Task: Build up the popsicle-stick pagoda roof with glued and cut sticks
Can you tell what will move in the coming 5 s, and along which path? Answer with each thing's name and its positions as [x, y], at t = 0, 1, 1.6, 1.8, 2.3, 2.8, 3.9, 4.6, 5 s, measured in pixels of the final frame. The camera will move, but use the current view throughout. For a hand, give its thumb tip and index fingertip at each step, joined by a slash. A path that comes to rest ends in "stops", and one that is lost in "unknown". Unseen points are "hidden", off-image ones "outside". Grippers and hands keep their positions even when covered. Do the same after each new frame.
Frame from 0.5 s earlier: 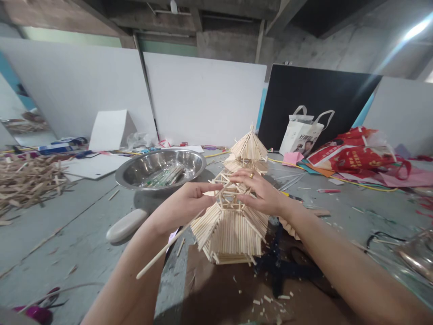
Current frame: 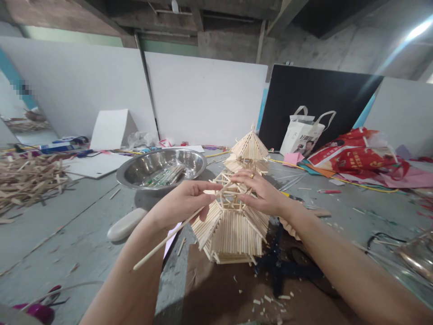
left hand: [217, 197]/[223, 187] [218, 196]/[217, 197] stops
right hand: [238, 198]/[229, 181] [239, 198]/[230, 182] [238, 198]/[230, 181] [238, 198]/[230, 181] [239, 197]/[231, 182] [239, 198]/[230, 182] [253, 174]/[252, 173] [260, 159]/[263, 157] [255, 153]/[255, 153]

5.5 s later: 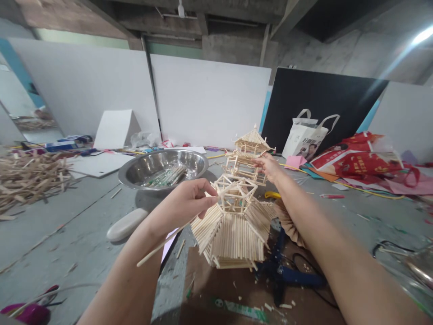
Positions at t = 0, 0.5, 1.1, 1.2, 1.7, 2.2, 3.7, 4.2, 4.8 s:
right hand: [255, 160]/[258, 156] [251, 165]/[250, 158] [251, 173]/[247, 163] [251, 173]/[247, 163] [252, 174]/[247, 163] [255, 175]/[246, 166] [258, 184]/[250, 181] unknown

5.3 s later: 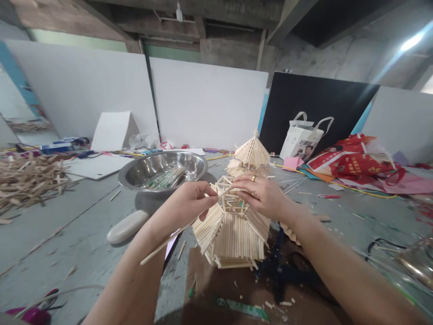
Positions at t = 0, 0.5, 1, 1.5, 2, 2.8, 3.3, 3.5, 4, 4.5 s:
long thin wooden stick: [186, 225] [186, 225] [184, 228] [189, 227] [187, 228] [197, 249] [238, 302] [236, 310] [235, 288] [229, 260]
blue ratchet cutter: [279, 270] [279, 270] [279, 270] [279, 270] [279, 270] [279, 270] [279, 270] [279, 270] [291, 265] [322, 237]
left hand: [218, 200]/[217, 205] [218, 200]/[216, 205] [219, 200]/[216, 204] [219, 201]/[216, 204] [220, 200]/[217, 205] [235, 209]/[232, 212] [257, 282]/[254, 280] [254, 291]/[254, 287] [246, 284]/[248, 284] [234, 259]/[237, 258]
right hand: [239, 194]/[230, 188] [267, 214]/[253, 199] [293, 260]/[279, 247] [281, 266]/[270, 259] [282, 267]/[271, 262] [311, 280]/[290, 250] [308, 274]/[296, 263] [308, 274]/[293, 262] [309, 271]/[294, 255] [313, 249]/[312, 248]

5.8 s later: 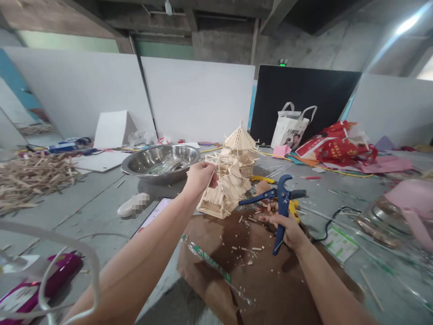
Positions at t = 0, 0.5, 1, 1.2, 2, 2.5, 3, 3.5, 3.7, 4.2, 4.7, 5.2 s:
long thin wooden stick: [206, 185] [210, 186] [223, 234] [224, 237] [223, 232] [220, 224] [226, 229] stops
blue ratchet cutter: [277, 200] [277, 201] [259, 225] [257, 225] [254, 232] [252, 219] [245, 227] stops
left hand: [218, 168]/[217, 171] [219, 167]/[217, 169] [231, 219]/[230, 216] [231, 221]/[230, 218] [227, 223]/[226, 219] [223, 227]/[227, 220] [228, 231]/[229, 232] [228, 232]/[231, 230] [229, 232]/[231, 231] [230, 231]/[234, 227] [233, 232]/[242, 232] [234, 231]/[237, 234]
right hand: [269, 217]/[269, 210] [267, 221]/[264, 212] [266, 254]/[253, 237] [262, 254]/[251, 239] [253, 256]/[239, 241] [259, 235]/[254, 211] [255, 245]/[246, 220] [255, 246]/[246, 223] [255, 245]/[246, 225] [253, 243]/[248, 225] [256, 244]/[246, 222] [254, 243]/[248, 226]

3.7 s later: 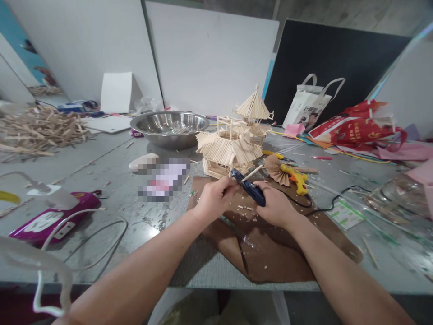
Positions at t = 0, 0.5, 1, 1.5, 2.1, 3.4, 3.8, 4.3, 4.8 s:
left hand: [234, 188]/[236, 188] [235, 188]/[239, 186] [238, 187]/[247, 189] [239, 187]/[241, 191] [243, 186]/[245, 194] [243, 187]/[240, 196] [242, 187]/[240, 196] [243, 188]/[249, 192] [242, 190]/[242, 200]

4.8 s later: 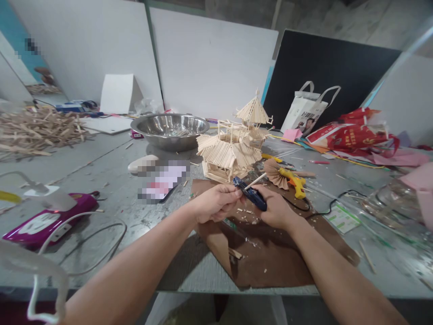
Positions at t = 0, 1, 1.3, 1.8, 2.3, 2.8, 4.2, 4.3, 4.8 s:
long thin wooden stick: [235, 195] [238, 197] [232, 195] [230, 195] [230, 199] [221, 202] [231, 200] stops
blue ratchet cutter: [252, 194] [254, 194] [253, 188] [251, 204] stops
left hand: [242, 193]/[242, 203] [247, 198]/[248, 207] [240, 191]/[240, 204] [240, 195]/[234, 201] [241, 198]/[232, 203] [242, 197]/[235, 203] [244, 197]/[245, 202] [243, 198]/[244, 204] [242, 197]/[240, 206]
right hand: [257, 210]/[247, 190] [257, 208]/[248, 183] [255, 203]/[250, 177] [256, 192]/[255, 190] [248, 197]/[246, 194] [251, 193]/[250, 196] [256, 186]/[254, 187] [257, 185]/[256, 187] [256, 185]/[256, 190]

